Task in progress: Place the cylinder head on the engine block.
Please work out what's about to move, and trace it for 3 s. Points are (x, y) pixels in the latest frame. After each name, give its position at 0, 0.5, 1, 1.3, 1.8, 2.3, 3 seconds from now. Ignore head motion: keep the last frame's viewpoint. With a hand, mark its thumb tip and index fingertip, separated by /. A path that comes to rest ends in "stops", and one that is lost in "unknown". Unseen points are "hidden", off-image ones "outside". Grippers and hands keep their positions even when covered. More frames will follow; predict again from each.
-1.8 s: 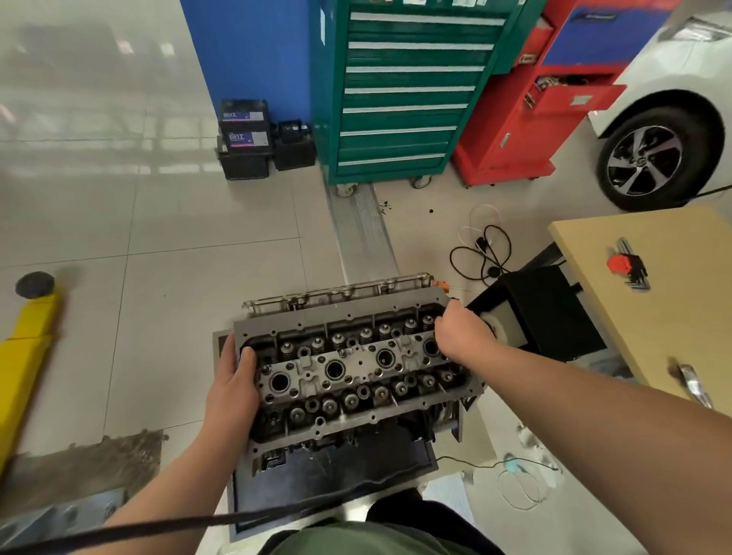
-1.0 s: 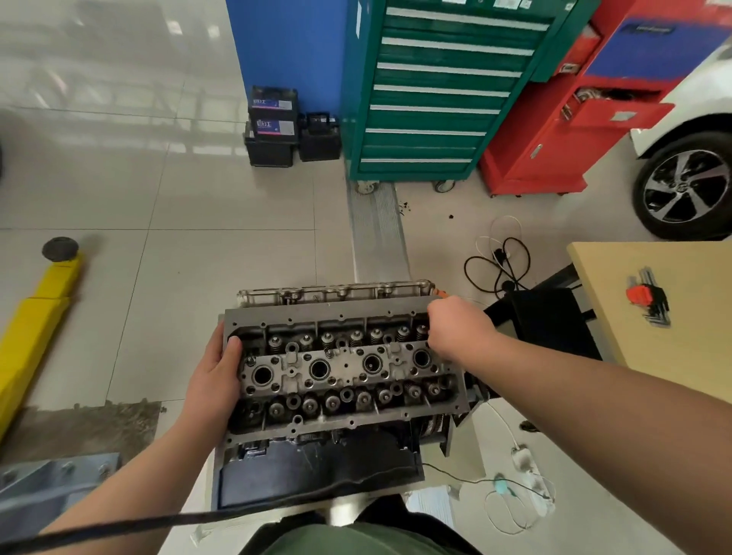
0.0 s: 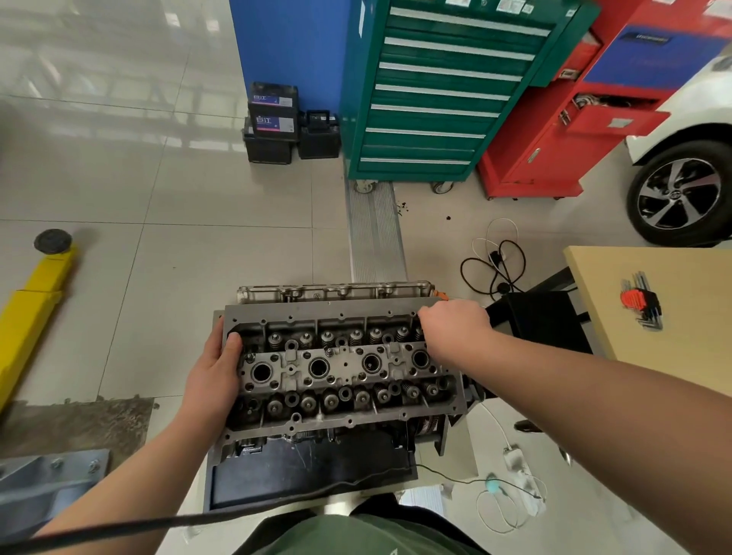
left hand: (234, 333)/(229, 313) (237, 333)/(227, 315) (236, 332)/(228, 326) (238, 343)/(230, 327) (236, 332)/(229, 330) (236, 330)/(235, 335) (239, 330)/(237, 330)
right hand: (442, 330)/(433, 323) (427, 331)/(452, 314) (434, 331)/(449, 323) (441, 334)/(450, 318) (436, 317)/(449, 310) (432, 314)/(437, 313) (431, 327)/(429, 328)

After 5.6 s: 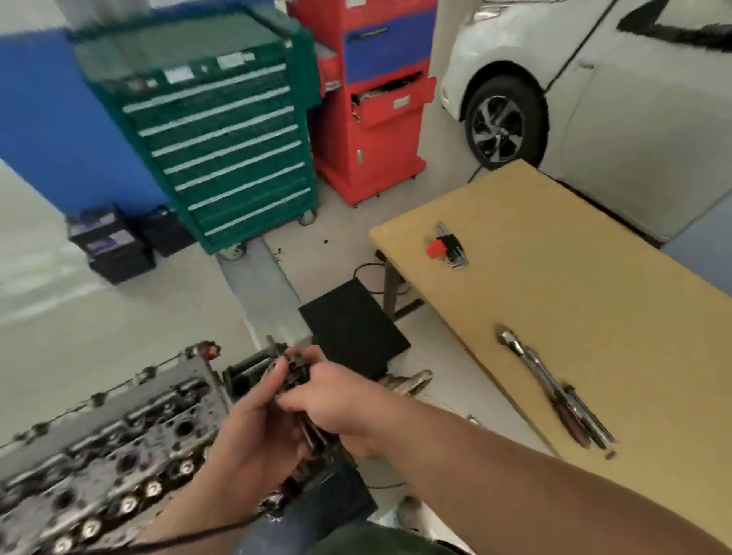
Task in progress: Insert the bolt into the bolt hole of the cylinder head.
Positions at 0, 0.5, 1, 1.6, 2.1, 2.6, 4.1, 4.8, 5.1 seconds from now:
bunch of long dark bolts: (302, 400) (57, 512) outside outside outside outside outside outside outside
long dark bolt: hidden hidden (26, 528) (137, 405) (140, 420) hidden hidden hidden hidden
right hand: (277, 402)/(279, 398) (43, 470)/(59, 481) (3, 532)/(34, 545) (132, 403)/(136, 403) (131, 419)/(141, 417) (143, 415)/(155, 411) (50, 441)/(49, 432) (57, 456)/(77, 432) outside

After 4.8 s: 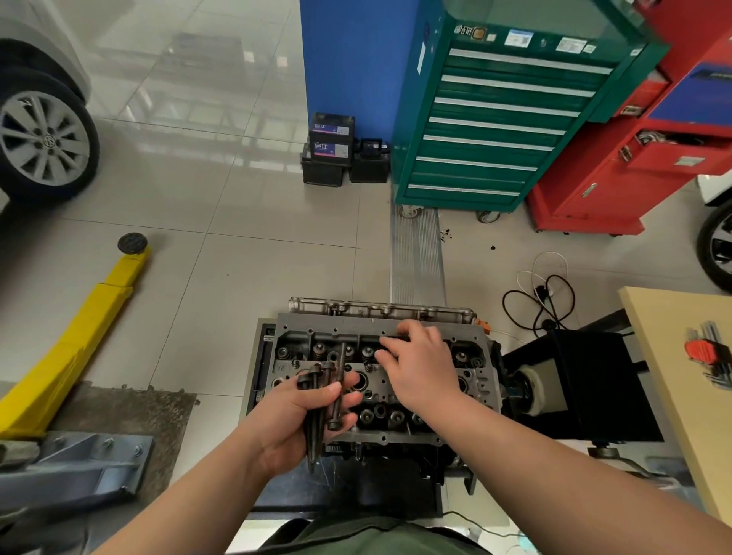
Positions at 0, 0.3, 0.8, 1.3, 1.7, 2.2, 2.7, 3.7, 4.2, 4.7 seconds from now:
bunch of long dark bolts: (318, 414) (313, 428) (290, 415) (281, 422) (261, 431) (232, 483) (199, 472) (216, 465) (220, 468) (238, 509)
long dark bolt: (339, 389) (338, 404) (362, 348) hidden hidden hidden hidden hidden hidden hidden
left hand: (344, 396)/(351, 382) (348, 409)/(356, 388) (305, 389)/(318, 379) (301, 395)/(310, 383) (278, 399)/(291, 388) (269, 452)/(287, 435) (210, 421)/(226, 413) (218, 431)/(237, 399) (229, 449)/(240, 399) (277, 484)/(297, 450)
right hand: (377, 347)/(380, 332) (339, 361)/(336, 375) (376, 364)/(355, 335) (348, 346)/(331, 341) (300, 358)/(301, 317) (252, 427)/(256, 419) (293, 403)/(295, 391) (263, 418)/(267, 407) (266, 407)/(253, 369) (278, 447)/(281, 419)

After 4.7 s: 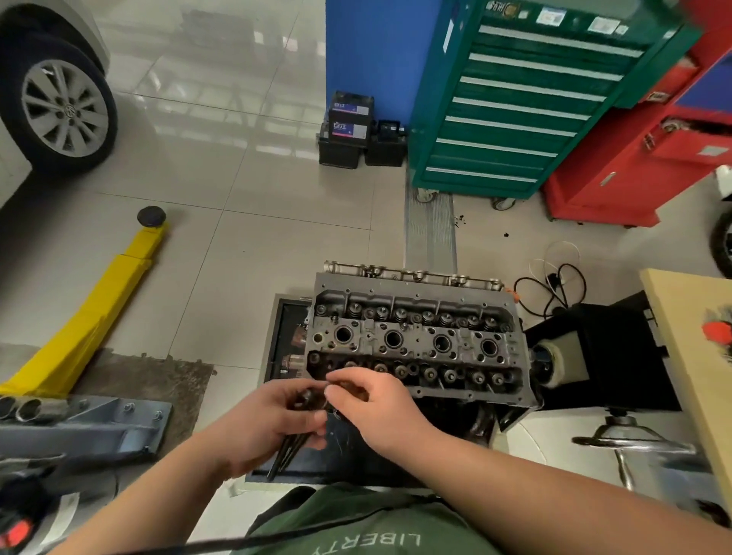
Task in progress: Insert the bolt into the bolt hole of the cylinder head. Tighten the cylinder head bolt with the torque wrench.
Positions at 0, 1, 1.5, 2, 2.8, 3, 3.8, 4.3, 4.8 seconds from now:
bunch of long dark bolts: (292, 441) (309, 352) hidden hidden hidden hidden hidden hidden hidden
long dark bolt: hidden hidden (429, 364) (478, 370) (447, 369) (437, 361) hidden hidden hidden
left hand: (328, 420)/(342, 394) (304, 312)/(325, 316) (435, 334)/(448, 337) (416, 364)/(409, 323) (419, 391)/(413, 323) (421, 390)/(414, 323) (420, 393)/(415, 322) (579, 412)/(588, 406) outside
right hand: (327, 388)/(326, 366) (350, 355)/(351, 341) (408, 353)/(407, 347) (470, 361)/(478, 350) (448, 367)/(448, 352) (437, 363)/(435, 350) (418, 384)/(436, 345) outside/(701, 551) outside

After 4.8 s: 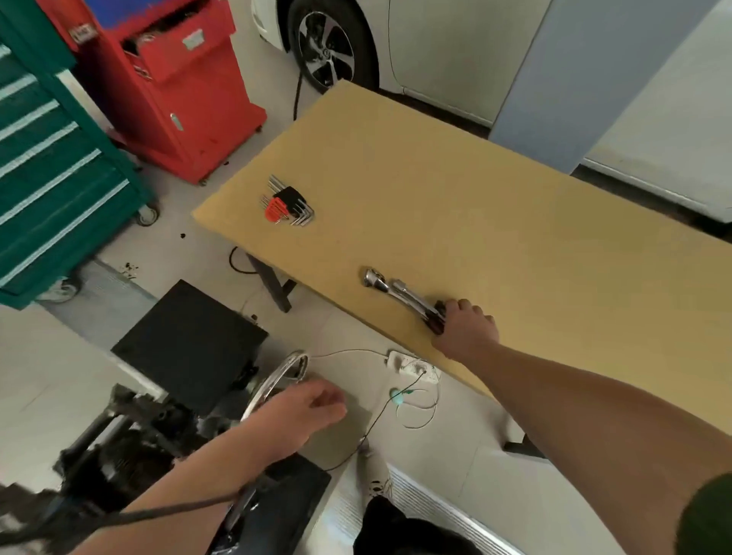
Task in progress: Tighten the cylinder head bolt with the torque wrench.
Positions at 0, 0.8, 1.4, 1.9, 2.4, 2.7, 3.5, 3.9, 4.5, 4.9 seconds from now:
ratchet wrench with red and black handle: (414, 303) (435, 286) (361, 301) outside outside outside outside outside outside hidden
chrome socket extension bar: (415, 298) (381, 298) (338, 298) outside outside outside outside outside outside outside
left hand: (343, 405)/(345, 399) (384, 368)/(387, 368) (349, 287)/(363, 304) outside outside outside outside outside outside unknown
right hand: (440, 340)/(448, 311) (456, 302)/(456, 302) (356, 348)/(349, 337) outside outside outside outside outside unknown

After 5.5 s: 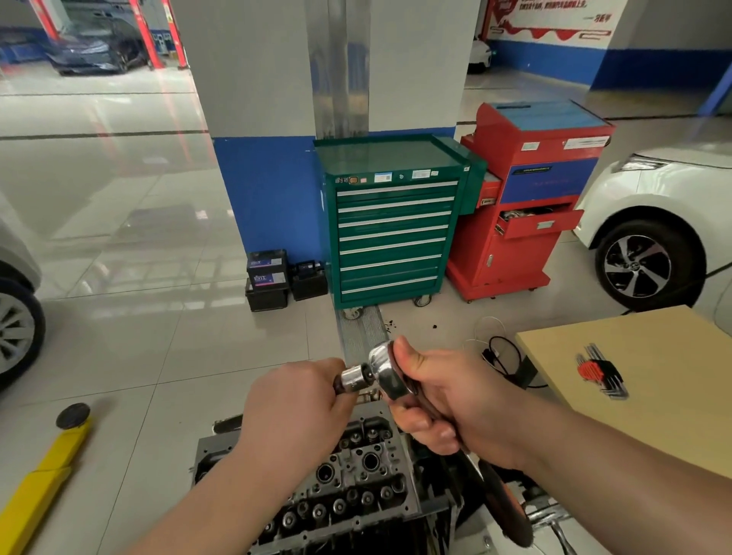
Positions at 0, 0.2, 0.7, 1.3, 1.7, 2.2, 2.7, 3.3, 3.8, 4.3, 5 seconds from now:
ratchet wrench with red and black handle: (448, 441) (448, 449) (451, 432) (449, 427) (446, 427) (437, 413) (455, 425) (439, 392) (437, 395) (429, 390) (420, 378)
chrome socket extension bar: (348, 380) (358, 378) (354, 382) (350, 385) hidden hidden hidden (389, 407) (386, 413) (381, 408) (379, 400)
left hand: (348, 378)/(328, 401) (357, 377)/(341, 395) (363, 386)/(369, 405) (360, 395)/(357, 413) (367, 393)/(372, 408) (362, 368)/(374, 372) (380, 371)/(393, 374) (327, 450)/(313, 415) (327, 451)/(313, 418) (327, 451)/(313, 417) (337, 442)/(320, 403)
right hand: (390, 337)/(384, 402) (395, 343)/(383, 410) (383, 333)/(359, 374) (364, 345)/(367, 382) (360, 379)/(358, 389) (364, 364)/(338, 355) (378, 349)/(356, 341) (397, 398)/(404, 391) (397, 401)/(404, 394) (390, 395)/(397, 391) (378, 383)/(395, 380)

